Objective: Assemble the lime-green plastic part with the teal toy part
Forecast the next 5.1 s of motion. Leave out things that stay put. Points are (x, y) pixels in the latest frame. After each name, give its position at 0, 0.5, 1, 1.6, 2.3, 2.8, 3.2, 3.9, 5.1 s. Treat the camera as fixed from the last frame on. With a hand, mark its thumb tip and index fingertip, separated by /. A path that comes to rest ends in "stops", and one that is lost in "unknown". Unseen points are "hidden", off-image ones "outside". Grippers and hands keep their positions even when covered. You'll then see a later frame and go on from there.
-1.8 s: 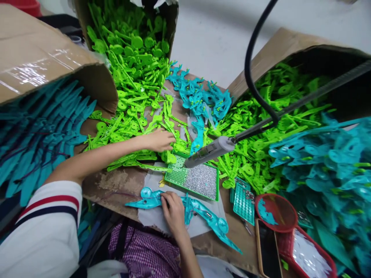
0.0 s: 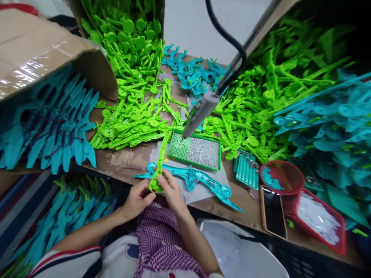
teal toy bow body: (190, 178) (190, 178) (190, 178) (190, 178) (190, 180) (196, 184) stops
lime-green limb base half: (160, 163) (157, 154) (150, 160) (147, 161) (144, 162) (150, 168) (150, 168) (149, 167) (151, 170)
left hand: (154, 193)/(156, 191) (145, 176)/(151, 172) (136, 177)/(145, 170) (129, 173)/(136, 173) (137, 189)/(143, 189) (142, 194)/(147, 194) (148, 196)/(151, 196) (148, 194)/(151, 187) (143, 153)/(150, 151)
right hand: (159, 175)/(152, 168) (157, 156)/(157, 161) (152, 164)/(152, 166) (150, 167)/(152, 169) (147, 168)/(151, 169) (152, 172)/(158, 175) (159, 178)/(158, 171) (155, 185)/(155, 189) (149, 152)/(149, 154)

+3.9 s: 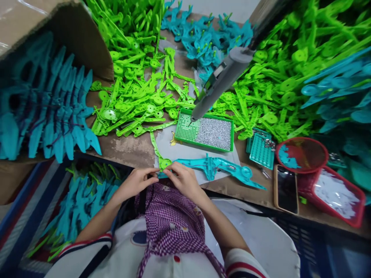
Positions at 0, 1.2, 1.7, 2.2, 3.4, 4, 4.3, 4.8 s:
left hand: (157, 179)/(160, 172) (149, 138)/(156, 136) (152, 137)/(156, 136) stops
right hand: (165, 170)/(164, 173) (155, 136)/(155, 139) (155, 137)/(156, 138) (155, 137)/(156, 139) (154, 142)/(154, 143) (162, 149)/(167, 149) (162, 142)/(160, 143) (156, 153)/(160, 153)

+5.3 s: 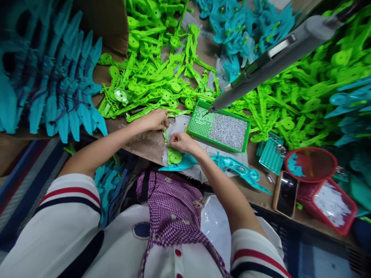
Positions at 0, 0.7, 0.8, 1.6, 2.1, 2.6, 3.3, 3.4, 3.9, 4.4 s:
lime-green limb base half: (169, 148) (167, 147) (168, 145) (170, 152) (170, 152) (172, 152) (167, 139) stops
left hand: (165, 129)/(167, 128) (164, 128)/(167, 126) (164, 127)/(168, 126) (170, 148)/(170, 149) (170, 149)/(169, 148) (171, 149)/(174, 151) (169, 156)/(184, 160) stops
right hand: (168, 144)/(172, 145) (172, 151)/(171, 151) (169, 153)/(168, 155) (180, 159)/(176, 156) (182, 163)/(176, 156) (187, 168)/(181, 162) (190, 161)/(188, 161) (191, 160)/(188, 161) (193, 157)/(192, 160) (193, 160)/(190, 162)

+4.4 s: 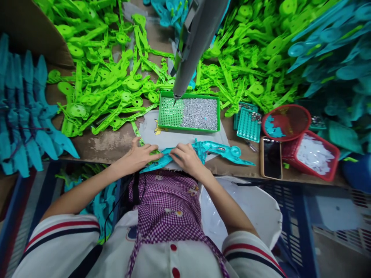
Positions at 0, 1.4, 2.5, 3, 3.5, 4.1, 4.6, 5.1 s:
lime-green limb base half: (141, 140) (141, 140) (141, 139) (141, 140) (142, 138) (147, 147) stops
left hand: (147, 155)/(162, 156) (146, 155)/(161, 156) (138, 138)/(140, 134) (136, 135)/(138, 134) (136, 133)/(141, 129) (162, 65)/(165, 64) unknown
right hand: (170, 153)/(170, 155) (183, 145)/(183, 149) (144, 150)/(138, 143) (144, 148)/(138, 142) (145, 146)/(140, 139) (166, 158)/(159, 155) (174, 164)/(167, 163) (171, 176)/(163, 176)

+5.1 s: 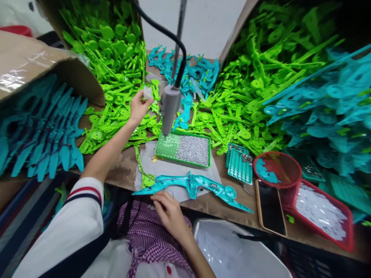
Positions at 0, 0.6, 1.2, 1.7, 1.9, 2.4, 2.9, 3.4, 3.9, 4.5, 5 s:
translucent plastic insert: (147, 94) (119, 173) (126, 167) (130, 171) (130, 170) (132, 174) (124, 169) stops
lime-green limb cover half: hidden hidden hidden hidden hidden hidden hidden (133, 145) (133, 146) (128, 142) (140, 173)
left hand: (149, 104)/(149, 97) (129, 175)/(126, 162) (137, 164)/(134, 162) (138, 170)/(131, 154) (137, 170)/(131, 153) (137, 169)/(135, 156) (130, 161)/(132, 153) (111, 150)/(114, 145) (121, 150)/(122, 145) (110, 160)/(112, 161) (114, 183)/(119, 177)
right hand: (155, 202)/(148, 200) (155, 182)/(150, 178) (151, 179)/(150, 174) (152, 180)/(149, 177) (153, 181)/(149, 177) (153, 180)/(149, 177) (154, 182)/(150, 177) (150, 169)/(147, 162) (140, 177)/(136, 174) (128, 181)/(126, 170) (144, 178)/(141, 175)

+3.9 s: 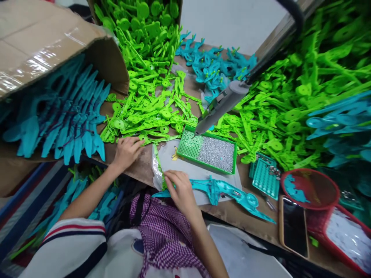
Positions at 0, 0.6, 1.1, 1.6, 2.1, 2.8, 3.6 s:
teal toy bow body: (212, 189) (212, 189) (212, 189) (212, 189) (212, 189) (212, 189) (219, 183)
lime-green limb cover half: (154, 140) (154, 137) (161, 170) (157, 159) (159, 169) (160, 166) (164, 169)
left hand: (142, 143)/(143, 137) (136, 154)/(136, 154) (143, 180)/(150, 176) (160, 186)/(173, 181) (156, 155)/(160, 148) (156, 156)/(160, 148) (160, 163)/(161, 151)
right hand: (165, 176)/(160, 172) (156, 180)/(153, 167) (168, 177)/(162, 172) (163, 173)/(157, 169) (164, 172)/(158, 169) (165, 187)/(159, 178) (174, 193)/(167, 185)

